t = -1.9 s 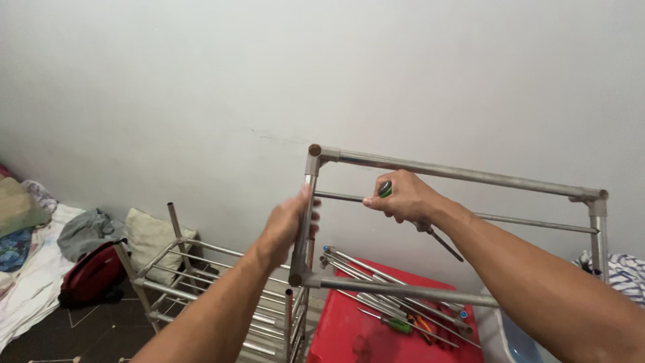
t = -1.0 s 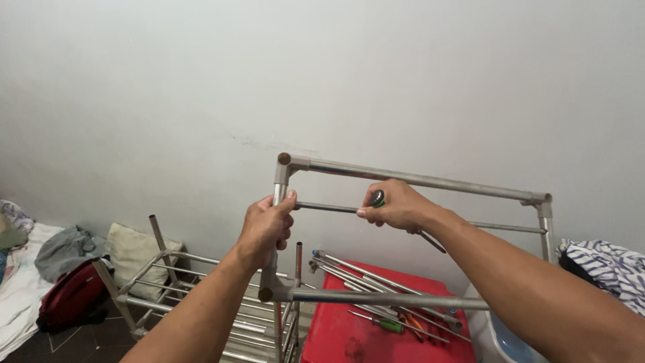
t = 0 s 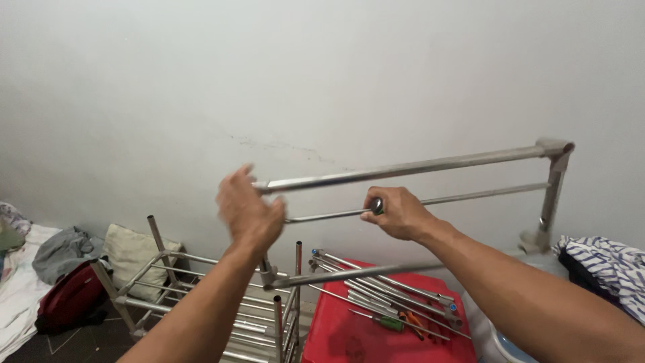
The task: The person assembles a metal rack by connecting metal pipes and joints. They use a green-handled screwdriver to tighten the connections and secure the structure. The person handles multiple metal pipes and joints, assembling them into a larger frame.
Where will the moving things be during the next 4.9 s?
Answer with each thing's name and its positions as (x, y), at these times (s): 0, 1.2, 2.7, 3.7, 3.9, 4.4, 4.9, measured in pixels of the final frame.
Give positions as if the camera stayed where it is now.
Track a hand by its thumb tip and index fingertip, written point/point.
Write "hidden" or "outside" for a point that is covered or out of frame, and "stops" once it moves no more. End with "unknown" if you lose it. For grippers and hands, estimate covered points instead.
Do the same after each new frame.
metal rack frame: (403, 217) (334, 254) (355, 272) (350, 262) (348, 263) (347, 262) (343, 262)
green-handled screwdriver: (378, 206) (461, 174) (432, 172) (424, 205) (405, 206) (392, 198) (396, 189)
short pipe with corner joints: (551, 197) (454, 200) (445, 209) (408, 158) (416, 167) (412, 166) (408, 163)
thin metal rod: (418, 204) (340, 236) (340, 270) (343, 256) (339, 260) (338, 259) (333, 259)
left hand: (280, 199)/(249, 168) (343, 206)/(344, 202) (391, 174)/(387, 186) (374, 163)/(370, 168) (378, 164)/(370, 169) (377, 163)/(363, 159) (378, 162)/(365, 161)
right hand: (360, 216)/(370, 211) (431, 168)/(435, 167) (404, 177)/(412, 182) (422, 185)/(416, 179) (398, 191)/(394, 197) (390, 194)/(389, 202) (402, 188)/(404, 185)

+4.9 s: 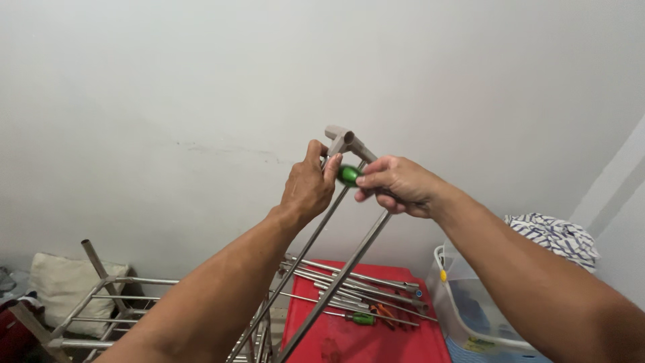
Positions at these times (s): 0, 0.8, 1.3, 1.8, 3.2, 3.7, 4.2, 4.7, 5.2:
metal rack frame: (312, 257) (317, 249) (318, 254) (314, 254) (321, 247) (317, 256) stops
green-handled screwdriver: (357, 179) (352, 176) (355, 178) (345, 213) (356, 168) (350, 193) (351, 205) (364, 192) (376, 198)
short pipe with corner joints: (366, 153) (375, 143) (371, 148) (378, 155) (378, 143) (377, 157) stops
left hand: (338, 155)/(325, 154) (342, 145)/(331, 145) (343, 152)/(334, 148) (344, 152)/(335, 148) (348, 151)/(340, 150) (349, 157)/(340, 154) (348, 157)/(340, 155) (351, 158)/(342, 153) (345, 159)/(335, 156)
right hand: (363, 178)/(364, 175) (355, 184)/(363, 174) (362, 184)/(365, 170) (362, 211)/(359, 198) (361, 182)/(369, 169) (358, 202)/(362, 190) (361, 209)/(367, 203) (367, 198)/(376, 193) (386, 203)/(388, 190)

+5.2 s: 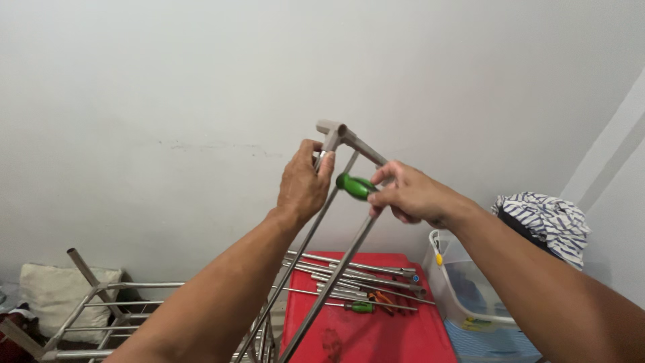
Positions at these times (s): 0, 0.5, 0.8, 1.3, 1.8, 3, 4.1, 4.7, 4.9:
metal rack frame: (312, 252) (325, 256) (323, 259) (320, 258) (324, 260) (308, 273) (316, 282) (321, 257) (325, 247)
green-handled screwdriver: (365, 191) (433, 143) (386, 127) (388, 128) (392, 130) (415, 134) (388, 168) (416, 197) (429, 199)
short pipe with corner joints: (367, 151) (373, 154) (390, 165) (384, 160) (389, 166) (407, 179) (395, 217) (367, 183) (368, 178)
thin metal rod: (303, 248) (307, 248) (312, 252) (311, 246) (314, 254) (305, 265) (319, 287) (336, 244) (342, 239)
left hand: (330, 153)/(321, 150) (327, 150)/(321, 161) (343, 155)/(339, 156) (340, 149)/(338, 145) (346, 150)/(342, 153) (336, 165)/(320, 179) (362, 173)/(336, 171) (338, 144)/(317, 150) (337, 140)/(317, 147)
right hand: (375, 195)/(376, 182) (408, 146)/(411, 146) (366, 140)/(373, 139) (364, 133)/(370, 131) (366, 134)/(377, 133) (396, 130)/(388, 137) (374, 173)/(364, 182) (399, 210)/(400, 209) (413, 215)/(416, 211)

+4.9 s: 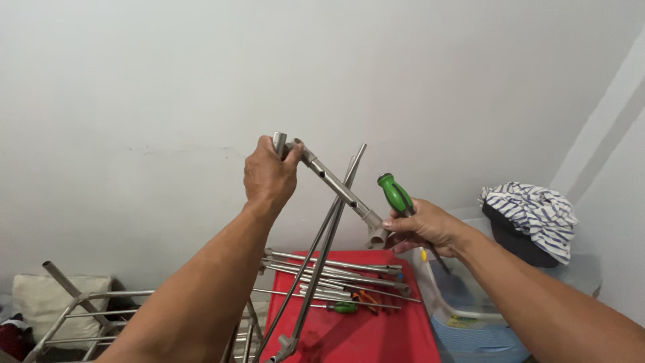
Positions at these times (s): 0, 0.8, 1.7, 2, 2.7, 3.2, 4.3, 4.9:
metal rack frame: (292, 262) (310, 254) (283, 242) (286, 247) (289, 250) (284, 257) (333, 240) (337, 214)
green-handled screwdriver: (403, 205) (398, 196) (399, 247) (381, 269) (379, 270) (382, 236) (389, 200) (394, 167)
short pipe with corner joints: (336, 186) (343, 169) (365, 232) (351, 259) (346, 268) (338, 289) stops
thin metal rod: (310, 252) (328, 237) (296, 213) (295, 219) (300, 223) (298, 238) (324, 221) (322, 188)
left hand: (301, 147)/(280, 156) (312, 144)/(284, 145) (231, 154)/(227, 162) (238, 166)/(236, 175) (251, 178)/(248, 184) (259, 175)/(256, 185) (257, 134)/(252, 144) (295, 164)/(315, 151)
right hand: (386, 223)/(391, 217) (372, 210)/(381, 205) (383, 252)/(384, 254) (369, 276)/(372, 276) (368, 277)/(374, 275) (369, 244)/(376, 239) (372, 199)/(372, 205) (380, 164)/(378, 169)

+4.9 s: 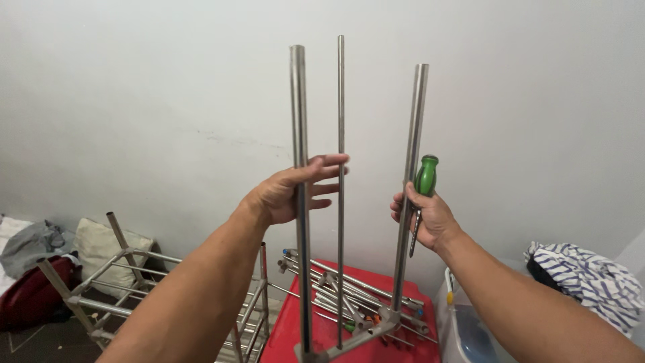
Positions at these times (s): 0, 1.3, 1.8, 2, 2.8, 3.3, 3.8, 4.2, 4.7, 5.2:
metal rack frame: (353, 222) (299, 163) (286, 159) (288, 160) (291, 157) (301, 158) (335, 173) (350, 174) (359, 189) (367, 212)
green-handled screwdriver: (423, 192) (431, 219) (436, 190) (444, 185) (454, 183) (462, 185) (476, 213) (483, 235) (470, 254) (459, 269)
thin metal rod: (341, 192) (276, 142) (252, 154) (253, 167) (270, 163) (264, 176) (245, 217) (293, 232) (327, 247) (353, 275)
left hand: (319, 162)/(344, 157) (246, 145)/(268, 141) (279, 161)/(283, 147) (279, 168)/(281, 163) (299, 168)/(301, 164) (279, 164)/(281, 176) (296, 212)/(300, 212) (316, 243)/(319, 248) (342, 269)/(344, 274) (364, 299)/(363, 302)
right hand: (409, 185)/(406, 190) (412, 218)/(409, 224) (416, 194)/(415, 200) (424, 187)/(422, 195) (432, 183)/(431, 191) (441, 185)/(438, 193) (456, 209)/(453, 217) (464, 229)/(460, 235) (454, 247)/(448, 252) (447, 261)/(440, 268)

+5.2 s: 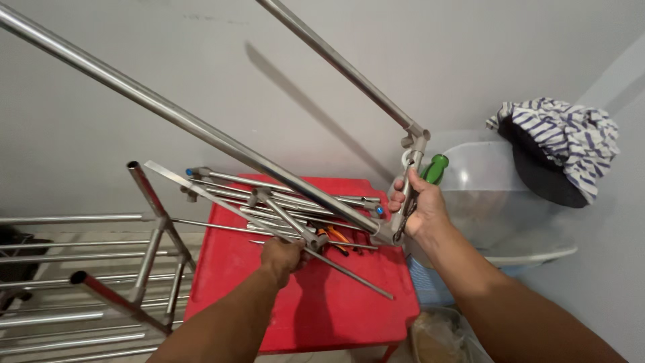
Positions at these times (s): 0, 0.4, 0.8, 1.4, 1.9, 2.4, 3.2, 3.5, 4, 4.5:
metal rack frame: (287, 111) (306, 122) (321, 132) (328, 135) (328, 136) (325, 137) (248, 68) (202, 85) outside outside
green-handled screwdriver: (432, 176) (427, 183) (433, 185) (439, 189) (437, 193) (439, 191) (482, 123) (484, 113) (487, 71) (457, 101)
short pipe with corner joints: (288, 219) (288, 219) (288, 219) (285, 215) (286, 226) (276, 239) (289, 290) stops
thin metal rod: (272, 232) (325, 225) (324, 208) (310, 207) (310, 207) (310, 207) hidden hidden hidden hidden
left hand: (303, 241)/(302, 244) (328, 221)/(328, 230) (321, 211)/(325, 221) (306, 217)/(289, 223) (310, 226)/(303, 236) (306, 236)/(305, 242) (335, 181)/(339, 196) (273, 195)/(290, 215) (163, 144)/(195, 155) (122, 145)/(110, 146)
right hand: (414, 167)/(405, 179) (411, 174)/(403, 184) (417, 178)/(412, 185) (423, 182)/(417, 189) (421, 185)/(415, 191) (423, 184)/(417, 190) (444, 120)/(439, 130) (441, 113)/(433, 122) (451, 50)/(416, 65) (411, 91)/(385, 102)

